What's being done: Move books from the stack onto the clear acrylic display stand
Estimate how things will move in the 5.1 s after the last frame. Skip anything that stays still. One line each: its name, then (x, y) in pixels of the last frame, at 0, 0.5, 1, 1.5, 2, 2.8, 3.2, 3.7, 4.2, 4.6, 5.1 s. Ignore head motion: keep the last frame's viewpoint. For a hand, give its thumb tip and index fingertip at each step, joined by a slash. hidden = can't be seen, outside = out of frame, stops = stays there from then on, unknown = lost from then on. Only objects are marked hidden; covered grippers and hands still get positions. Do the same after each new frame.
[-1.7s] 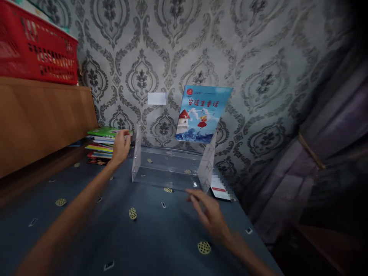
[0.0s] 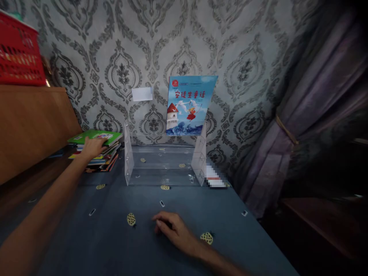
green Journey to the West book: (95, 138) (95, 142) (93, 142) (89, 150) (86, 167) (121, 249) (121, 242) (157, 240) (154, 241) (155, 268) outside
left hand: (106, 146)/(107, 140) (92, 154)/(98, 146) (107, 150)/(106, 138) (92, 168)/(96, 153) (80, 190)/(90, 172) (151, 274)/(165, 253) (101, 227)/(98, 217) (146, 224)/(148, 210) (131, 223)/(131, 207) (127, 245)/(130, 223) outside
right hand: (156, 220)/(151, 224) (156, 220)/(151, 225) (154, 221)/(150, 225) (154, 222)/(149, 225) (154, 222)/(149, 224) (163, 209)/(157, 209) (161, 216)/(156, 216) (158, 222)/(148, 214) (172, 213)/(166, 201) (177, 237)/(169, 217) (183, 259)/(175, 233)

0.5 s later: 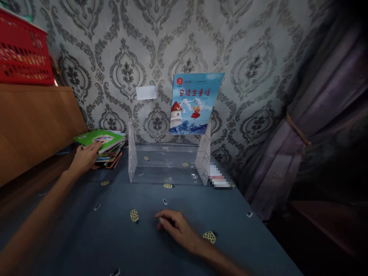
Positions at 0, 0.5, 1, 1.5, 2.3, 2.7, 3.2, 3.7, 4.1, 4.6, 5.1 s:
green Journey to the West book: (100, 140) (98, 140) (94, 147) (91, 164) (124, 243) (124, 237) (159, 237) (156, 237) (157, 263) outside outside
left hand: (97, 151)/(103, 143) (111, 148)/(110, 136) (96, 165)/(100, 150) (86, 185)/(95, 169) (152, 268)/(166, 249) (105, 222)/(102, 212) (149, 221)/(151, 207) (134, 219)/(134, 204) (130, 240)/(133, 219) outside outside
right hand: (158, 217)/(153, 221) (157, 218)/(152, 221) (157, 219)/(152, 222) (156, 219)/(151, 221) (165, 207)/(159, 206) (164, 213)/(158, 213) (160, 219)/(151, 211) (174, 211)/(168, 199) (179, 234)/(171, 215) (185, 256)/(177, 231) (203, 262)/(188, 260)

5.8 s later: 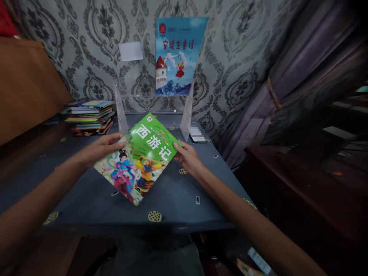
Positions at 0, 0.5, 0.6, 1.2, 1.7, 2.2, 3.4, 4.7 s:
green Journey to the West book: (139, 158) (146, 176) (146, 177) (147, 177) (145, 177) (146, 171) (146, 168) (128, 172)
left hand: (129, 146)/(128, 145) (130, 161)/(126, 167) (136, 158)/(136, 157) (138, 157)/(139, 158) (138, 157)/(142, 155) (135, 153)/(138, 152) (134, 154)/(138, 152) (158, 164)/(156, 156)
right hand: (172, 143)/(170, 145) (161, 147)/(163, 147) (164, 149)/(165, 145) (147, 161)/(145, 150) (157, 164)/(154, 155) (155, 156)/(150, 151) (147, 215)/(139, 200) (168, 141)/(161, 146)

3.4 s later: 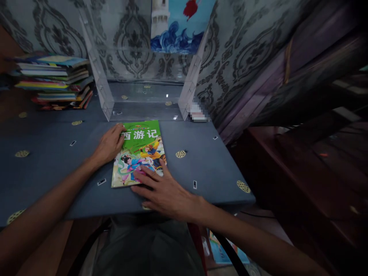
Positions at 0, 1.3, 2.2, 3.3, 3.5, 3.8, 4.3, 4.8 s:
green Journey to the West book: (139, 152) (117, 157) (118, 158) (117, 157) (113, 156) (111, 154) (114, 146) (111, 150)
left hand: (123, 135)/(128, 132) (153, 147)/(150, 137) (152, 144)/(150, 136) (127, 171)/(134, 150) (130, 166)/(132, 149) (128, 160)/(129, 145) (130, 174)/(133, 155) (124, 181)/(130, 163)
right hand: (142, 204)/(132, 189) (165, 120)/(156, 125) (173, 121)/(162, 126) (154, 141)/(149, 138) (148, 136)/(143, 132) (142, 130)/(137, 126) (141, 132)/(135, 126) (140, 167)/(128, 162)

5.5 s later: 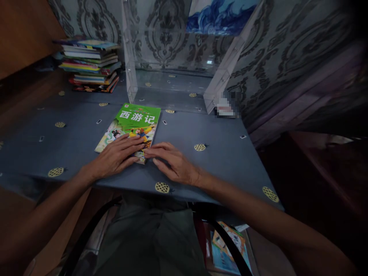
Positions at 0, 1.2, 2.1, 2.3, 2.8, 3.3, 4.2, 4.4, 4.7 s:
green Journey to the West book: (131, 131) (133, 135) (152, 132) (162, 122) (172, 116) (172, 114) (176, 109) (177, 108) (194, 75)
left hand: (138, 158)/(146, 147) (127, 127)/(124, 115) (132, 107)/(139, 103) (137, 86)/(146, 90) unknown
right hand: (154, 162)/(142, 155) (149, 135)/(146, 130) (180, 112)/(169, 118) (197, 100)/(183, 112) (207, 112)/(196, 112) (210, 108)/(201, 117) (211, 104)/(200, 104) (214, 100)/(202, 106) (238, 64)/(222, 74)

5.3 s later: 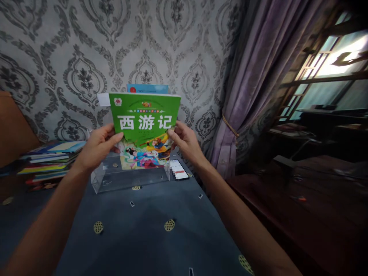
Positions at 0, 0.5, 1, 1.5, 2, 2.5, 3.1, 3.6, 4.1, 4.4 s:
green Journey to the West book: (145, 133) (142, 187) (143, 191) (144, 192) (144, 186) (140, 188) (140, 188) (141, 186) stops
left hand: (128, 135)/(129, 126) (130, 194)/(126, 186) (131, 201)/(124, 196) (131, 203)/(126, 197) (131, 199)/(125, 191) (131, 199)/(122, 191) (131, 202)/(123, 195) (131, 203)/(124, 195) (131, 202)/(123, 189) (130, 202)/(122, 191)
right hand: (166, 130)/(163, 123) (157, 190)/(159, 176) (159, 195)/(161, 184) (160, 197)/(160, 187) (160, 194)/(160, 187) stops

